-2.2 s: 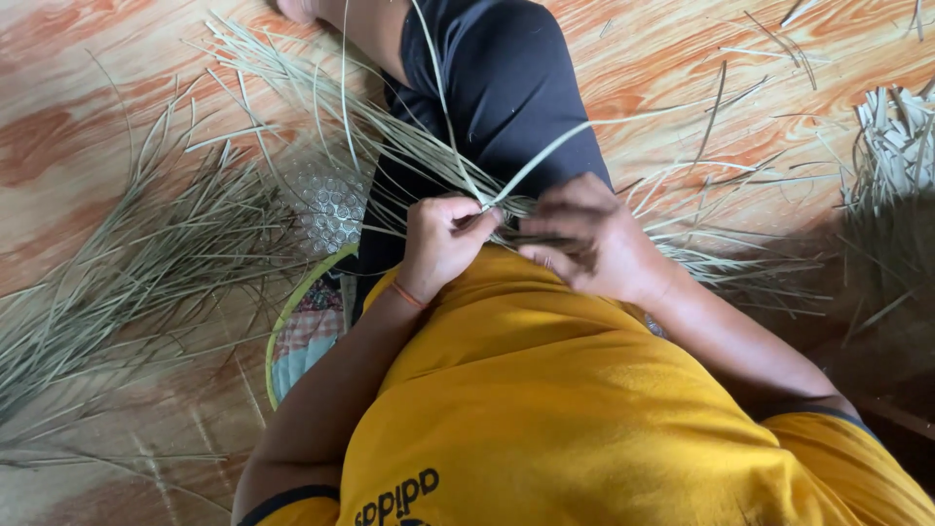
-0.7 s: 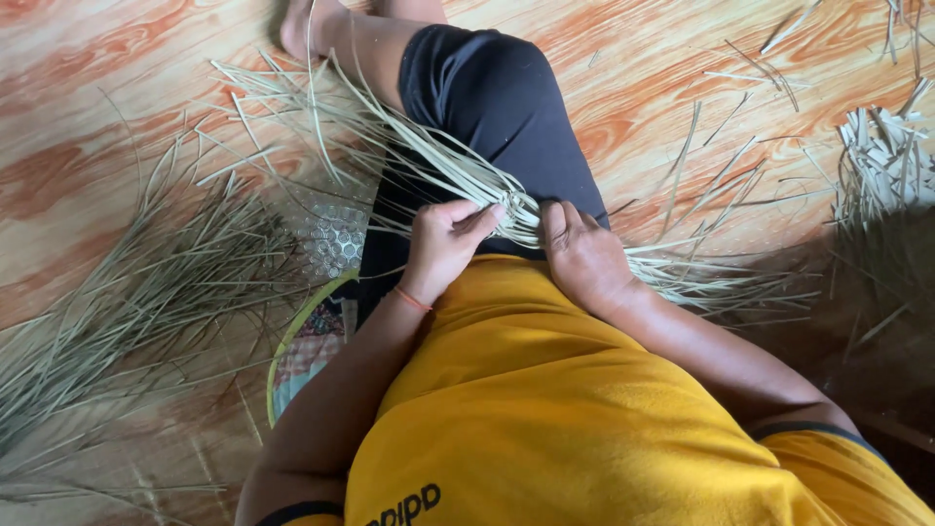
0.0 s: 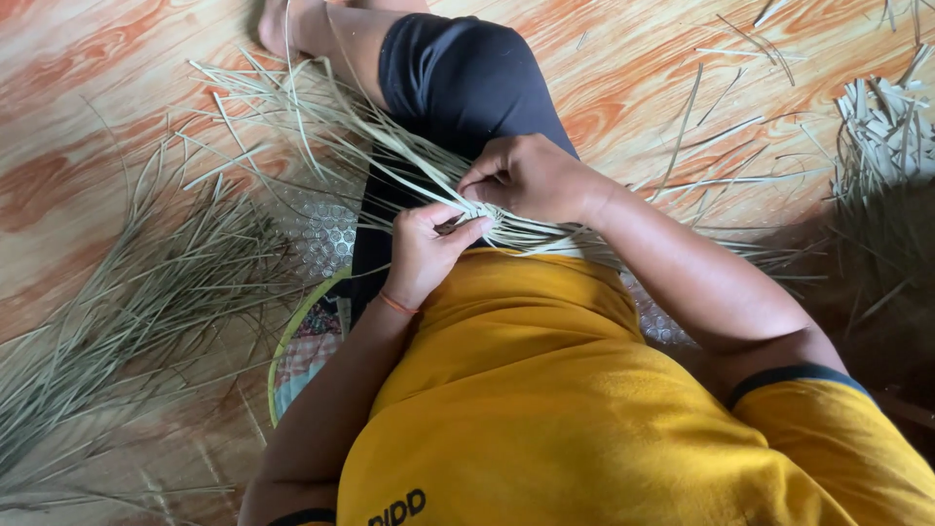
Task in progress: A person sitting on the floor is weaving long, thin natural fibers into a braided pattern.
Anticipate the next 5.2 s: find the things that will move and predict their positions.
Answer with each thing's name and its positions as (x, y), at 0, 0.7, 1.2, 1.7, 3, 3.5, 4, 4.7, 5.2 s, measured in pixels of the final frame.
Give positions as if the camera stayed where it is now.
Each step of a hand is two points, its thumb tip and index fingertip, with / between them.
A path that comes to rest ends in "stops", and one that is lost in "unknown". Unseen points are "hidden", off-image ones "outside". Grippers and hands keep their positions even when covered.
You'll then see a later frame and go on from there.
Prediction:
left hand: (490, 224)/(481, 217) (481, 224)/(475, 211) (486, 222)/(475, 212) (472, 212)/(471, 214) (478, 219)/(478, 209) (474, 215)/(470, 208) (469, 212)/(478, 230) (483, 225)/(479, 218) (490, 232)/(489, 221)
right hand: (471, 199)/(463, 189) (468, 207)/(457, 195) (468, 196)/(463, 193) (472, 195)/(469, 194) (451, 193)/(448, 183) (497, 217)/(495, 208) (492, 253)/(492, 247) (487, 227)/(480, 216) (472, 206)/(464, 211)

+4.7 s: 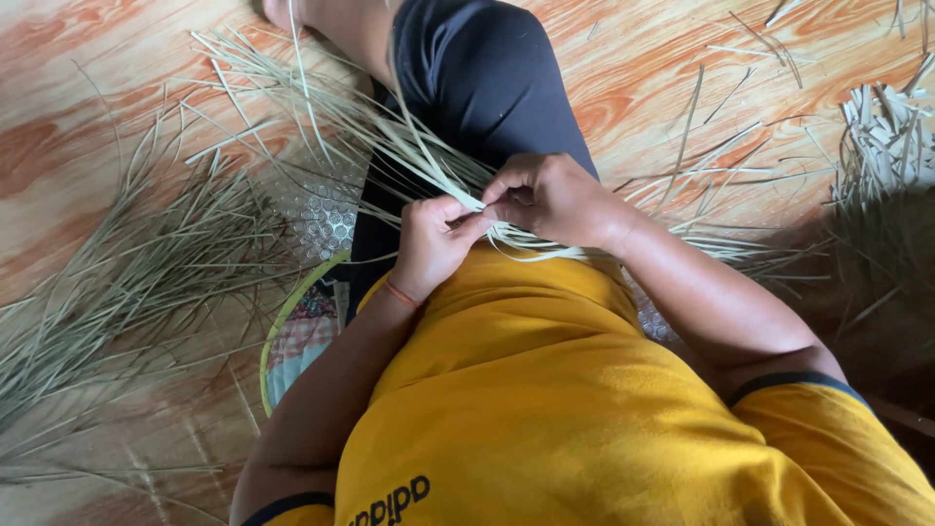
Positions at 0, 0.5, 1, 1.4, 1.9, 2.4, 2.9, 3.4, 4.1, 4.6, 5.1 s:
left hand: (490, 214)/(486, 206) (496, 221)/(495, 210) (453, 248)/(434, 219) (487, 185)/(481, 172) (477, 201)/(476, 197) (469, 206)/(466, 216) (468, 216)/(467, 220) (480, 219)/(480, 227) (464, 223)/(465, 224) (458, 230)/(463, 229) (461, 232)/(467, 233)
right hand: (495, 215)/(488, 204) (484, 191)/(475, 197) (478, 147)/(459, 113) (502, 248)/(516, 198) (500, 241)/(510, 215) (502, 241)/(510, 224) (502, 238)/(512, 224) (502, 238)/(502, 227) (505, 214)/(487, 192) (491, 230)/(487, 227) (488, 230)/(486, 230)

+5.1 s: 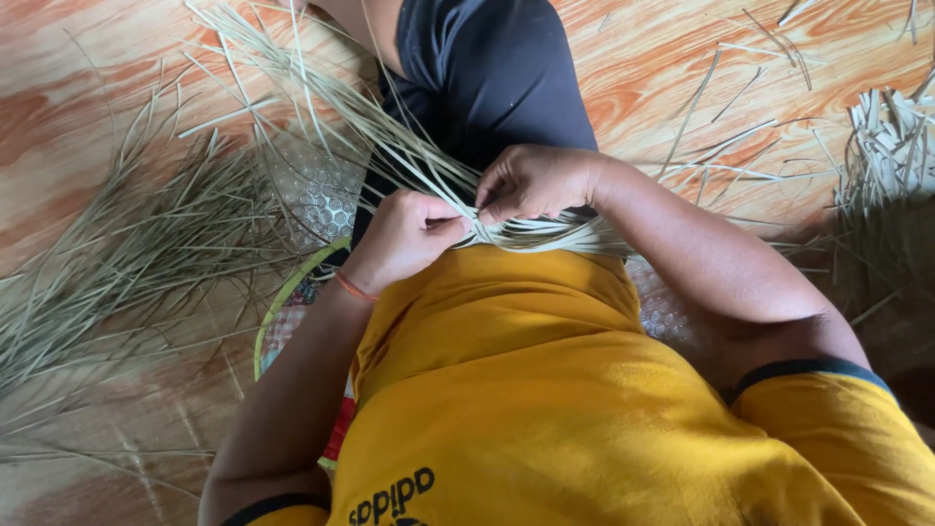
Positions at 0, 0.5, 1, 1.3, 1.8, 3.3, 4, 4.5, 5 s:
left hand: (461, 226)/(467, 227) (463, 226)/(468, 230) (469, 220)/(457, 246) (471, 220)/(462, 243) (465, 221)/(467, 228) (476, 223)/(487, 216) (470, 218)/(479, 222) (477, 224)/(477, 224) (473, 226)/(473, 236)
right hand: (489, 225)/(486, 224) (471, 191)/(459, 182) (469, 213)/(459, 204) (472, 214)/(465, 208) (484, 256)/(485, 251) (479, 188)/(482, 203) (497, 235)/(497, 238) (504, 256)/(506, 248) (506, 253)/(520, 249)

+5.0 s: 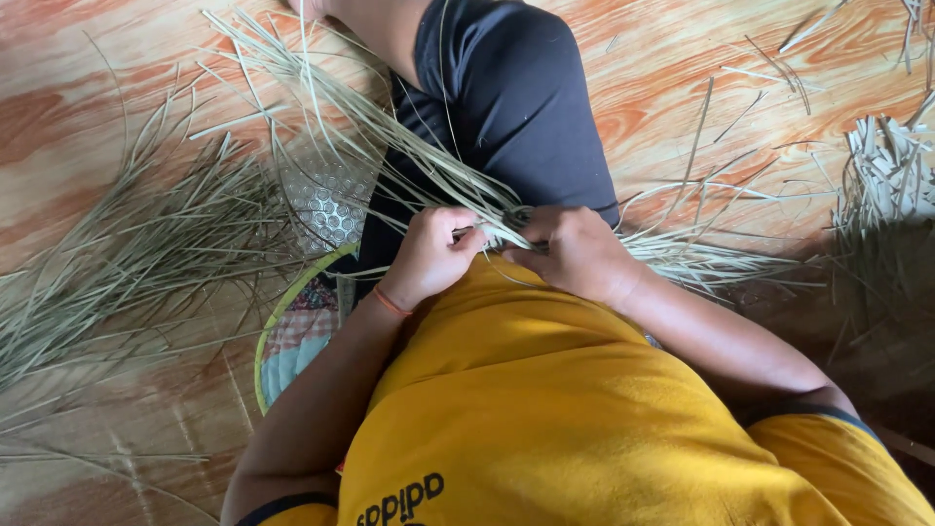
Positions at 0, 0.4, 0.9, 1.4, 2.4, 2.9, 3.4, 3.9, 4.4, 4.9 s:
partly braided bundle of pale fibers: (500, 232) (500, 234) (505, 233) (501, 229) (497, 237) (500, 237) (510, 216) (498, 224) stops
left hand: (482, 231)/(481, 242) (485, 233)/(487, 241) (488, 235)/(483, 234) (486, 230)/(484, 239) (496, 239)/(490, 245) (474, 215)/(474, 215) (497, 235)/(484, 224) (486, 202)/(466, 191) (474, 222)/(480, 219) (476, 228)/(487, 224)
right hand: (512, 259)/(527, 256) (502, 213)/(512, 237) (534, 159)/(523, 163) (738, 136)/(707, 72) (492, 224)/(482, 219) (452, 205)/(477, 231) (492, 176)/(477, 166) (524, 239)/(520, 227) (524, 238)/(521, 230) (490, 205)/(487, 200)

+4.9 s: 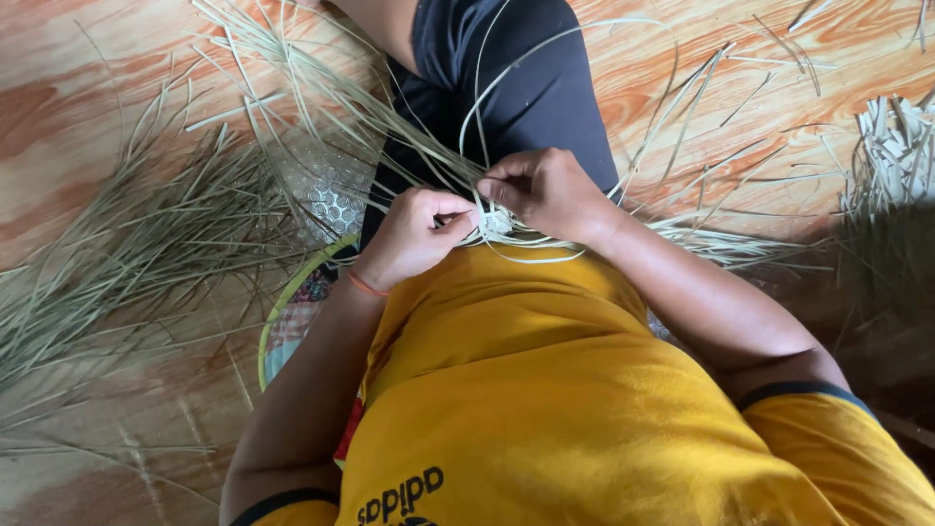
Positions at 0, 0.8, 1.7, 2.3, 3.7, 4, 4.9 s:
left hand: (473, 221)/(484, 216) (468, 214)/(473, 223) (475, 227)/(487, 226) (462, 226)/(479, 231) (486, 217)/(490, 204) (483, 223)/(489, 228) (489, 210)/(473, 236)
right hand: (486, 197)/(484, 191) (485, 236)/(477, 233) (509, 246)/(495, 213) (497, 235)/(475, 210) (504, 230)/(497, 191) (522, 225)/(512, 224) (476, 187)/(502, 212)

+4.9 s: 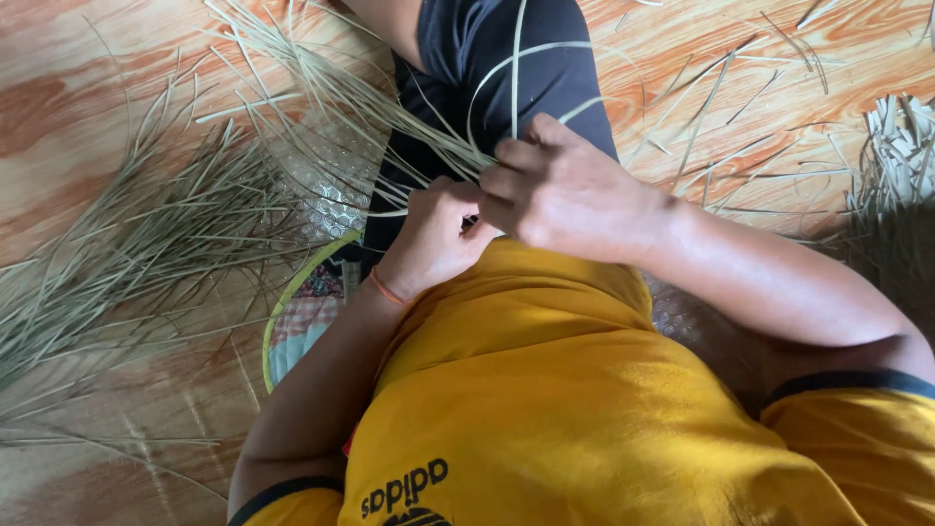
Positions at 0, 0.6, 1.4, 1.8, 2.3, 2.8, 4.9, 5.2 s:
left hand: (494, 206)/(478, 231) (491, 215)/(493, 220) (498, 208)/(488, 235) (503, 206)/(485, 230) (493, 209)/(486, 222) (504, 209)/(495, 212) (497, 214)/(494, 220) (501, 210)/(485, 238)
right hand: (480, 182)/(506, 207) (494, 112)/(474, 95) (510, 233)/(516, 227) (509, 244)/(507, 239) (523, 228)/(528, 223) (517, 141)/(518, 172) (667, 35)/(671, 24) (628, 119)/(641, 95)

